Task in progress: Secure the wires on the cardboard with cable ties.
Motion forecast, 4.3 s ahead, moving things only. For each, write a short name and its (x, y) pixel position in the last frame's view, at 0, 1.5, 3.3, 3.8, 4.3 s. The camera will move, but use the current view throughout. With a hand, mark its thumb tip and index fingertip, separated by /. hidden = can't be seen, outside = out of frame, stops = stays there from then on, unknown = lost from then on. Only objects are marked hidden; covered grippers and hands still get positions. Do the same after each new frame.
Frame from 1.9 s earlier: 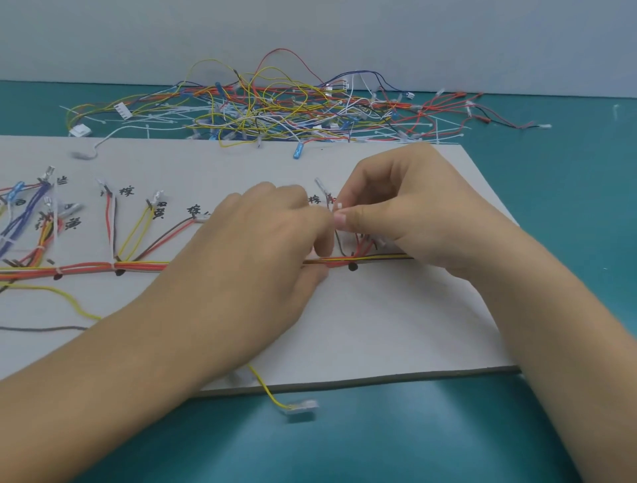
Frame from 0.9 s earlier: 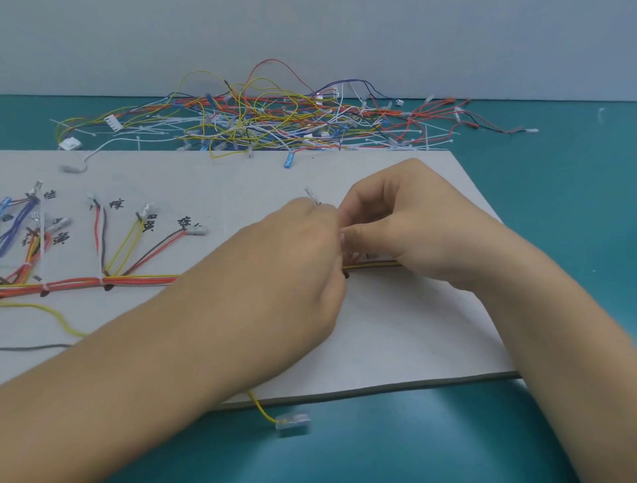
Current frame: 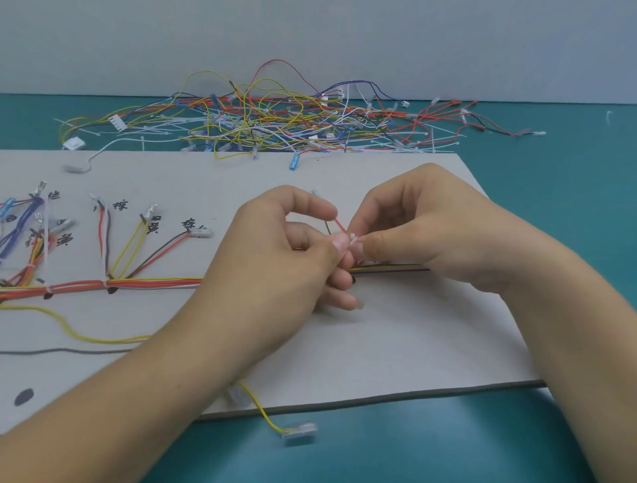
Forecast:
multicolored wire harness: (110, 285) (110, 285) (133, 286) (224, 287) (318, 287)
white cable tie: (351, 244) (350, 253) hidden (532, 260) hidden
marked white cardboard sheet: (154, 286) (154, 286) hidden hidden (364, 281)
left hand: (339, 236)/(338, 224) (344, 246)/(346, 261) unknown
right hand: (354, 252)/(352, 247) (358, 237)/(354, 242) (373, 266)/(378, 272) (407, 147)/(398, 154) (374, 148)/(366, 152)

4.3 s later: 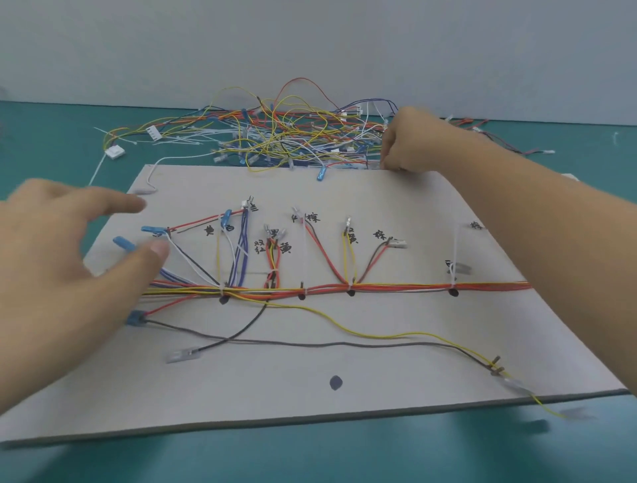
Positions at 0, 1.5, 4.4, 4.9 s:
white cable tie: hidden (349, 282) (331, 341) (326, 332)
left hand: (167, 246)/(162, 201) (338, 272)/(337, 279) (349, 448)/(348, 432) (350, 367)/(337, 373)
right hand: (393, 162)/(385, 165) (361, 241)/(354, 209) (318, 309)/(315, 307) (319, 317)/(318, 303)

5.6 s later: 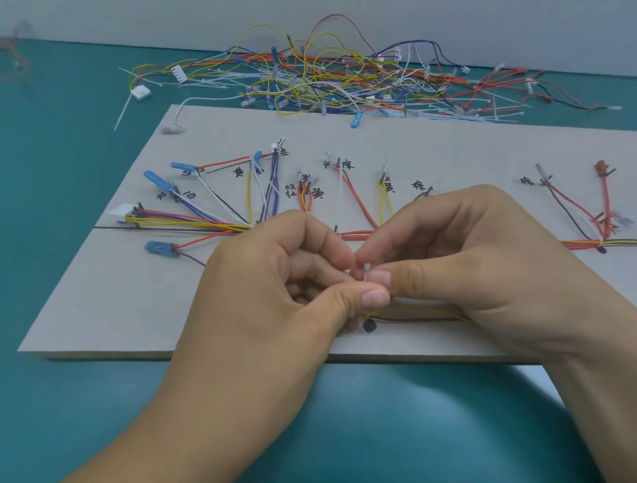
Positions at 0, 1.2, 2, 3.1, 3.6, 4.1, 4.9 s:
multicolored wire harness: (354, 236) (354, 236) (354, 236) (354, 236) (354, 236) (354, 236) (335, 237)
white cable tie: (366, 279) (369, 296) (372, 284) (379, 272) (365, 262) (362, 275) hidden
left hand: (384, 291)/(351, 256) (397, 306)/(361, 266) (389, 295)/(376, 257) (388, 319)/(377, 325) (372, 314)/(362, 322) (351, 332)/(350, 327) (152, 249)/(162, 238)
right hand: (373, 286)/(365, 267) (379, 296)/(372, 297) (390, 284)/(374, 264) (385, 224)/(426, 193) (377, 212)/(417, 203) (363, 302)/(331, 284) (303, 249)/(285, 211)

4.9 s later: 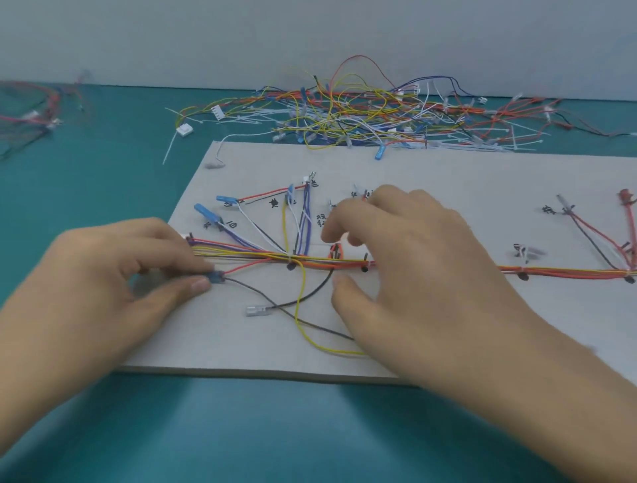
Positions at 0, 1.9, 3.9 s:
multicolored wire harness: (363, 264) (327, 259) (327, 262)
left hand: (204, 276)/(210, 265) (225, 194)/(221, 198) (316, 203)/(276, 195)
right hand: (339, 278)/(323, 243) (346, 252)/(325, 252) (346, 251)/(328, 249)

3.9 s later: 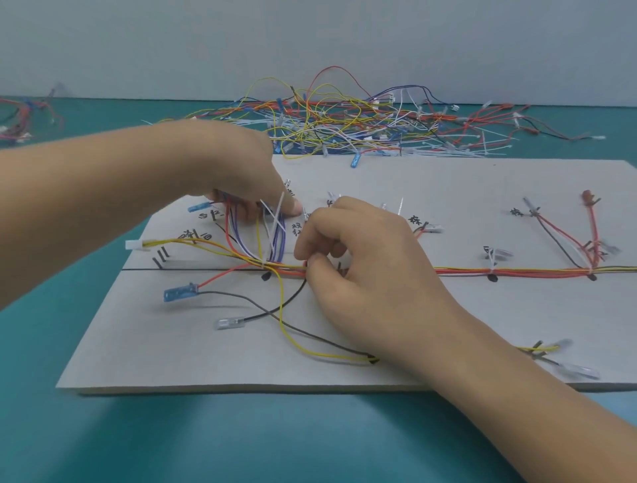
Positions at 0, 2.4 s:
multicolored wire harness: (304, 271) (381, 117)
left hand: (292, 213)/(251, 205) (300, 125)/(306, 167)
right hand: (319, 259)/(300, 258) (536, 176)/(545, 159)

